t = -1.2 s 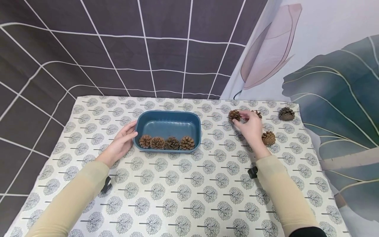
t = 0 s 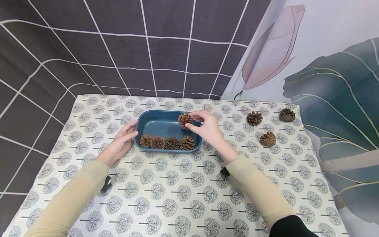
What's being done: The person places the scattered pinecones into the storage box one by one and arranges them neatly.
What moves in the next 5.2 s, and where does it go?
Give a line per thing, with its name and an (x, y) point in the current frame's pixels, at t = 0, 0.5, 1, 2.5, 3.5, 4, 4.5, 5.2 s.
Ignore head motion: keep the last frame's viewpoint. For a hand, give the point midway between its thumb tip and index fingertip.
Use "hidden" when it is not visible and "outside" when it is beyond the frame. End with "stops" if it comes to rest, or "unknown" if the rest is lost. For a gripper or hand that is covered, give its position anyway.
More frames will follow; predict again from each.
brown pinecone: (185, 120) (167, 125) (156, 126) (148, 128) stops
right hand: (190, 120) (171, 123) (159, 124) (151, 126) (164, 115) (191, 106) (222, 105) (254, 108)

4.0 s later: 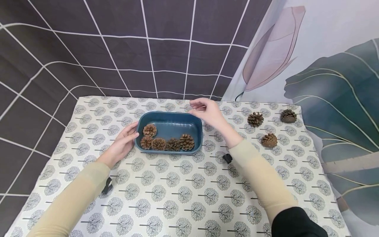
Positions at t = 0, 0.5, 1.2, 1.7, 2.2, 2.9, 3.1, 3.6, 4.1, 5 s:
open-scaled brown pinecone: (255, 119) (255, 119) (255, 119) (256, 119) (257, 119) (245, 118) (238, 119) (217, 120) (197, 119) (169, 125)
right hand: (192, 108) (223, 106) (255, 109) (260, 114) (259, 116) (248, 115) (240, 116) (219, 117) (198, 116) (166, 124)

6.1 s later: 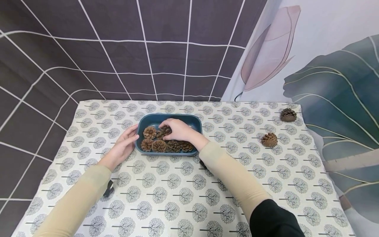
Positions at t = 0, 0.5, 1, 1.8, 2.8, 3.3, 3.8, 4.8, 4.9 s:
right hand: (162, 133) (163, 132) (168, 126) (208, 122) (253, 131) (267, 131) (272, 135) stops

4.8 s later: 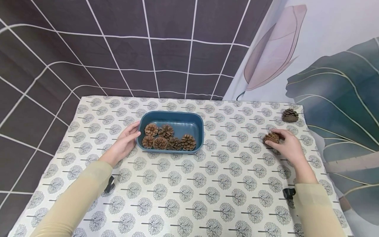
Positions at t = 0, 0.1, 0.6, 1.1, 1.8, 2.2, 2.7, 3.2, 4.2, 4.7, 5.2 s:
conical brown pinecone: (272, 139) (270, 138) (258, 134) (244, 131) (223, 126) (207, 123) (190, 123) (183, 123) (182, 127) stops
right hand: (272, 136) (271, 136) (259, 132) (246, 129) (224, 124) (208, 122) (189, 122) (181, 123) (179, 125) stops

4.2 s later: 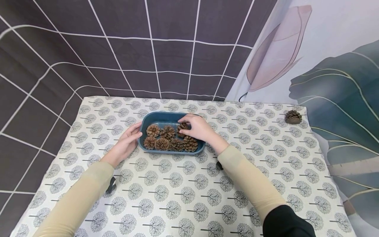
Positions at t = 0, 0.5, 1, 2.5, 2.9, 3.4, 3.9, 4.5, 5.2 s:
right hand: (181, 126) (180, 128) (180, 128) (228, 113) (252, 110) (279, 106) (292, 106) (298, 107) (295, 112)

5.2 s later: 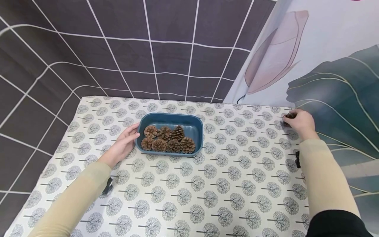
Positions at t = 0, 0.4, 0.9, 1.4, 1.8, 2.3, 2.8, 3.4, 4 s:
dark brown pinecone: (289, 118) (285, 116) (273, 114) (247, 114) (223, 118) (200, 122) (191, 126) (192, 131) (193, 131)
right hand: (292, 115) (288, 112) (274, 108) (248, 108) (225, 112) (202, 118) (190, 124) (189, 131) (189, 132)

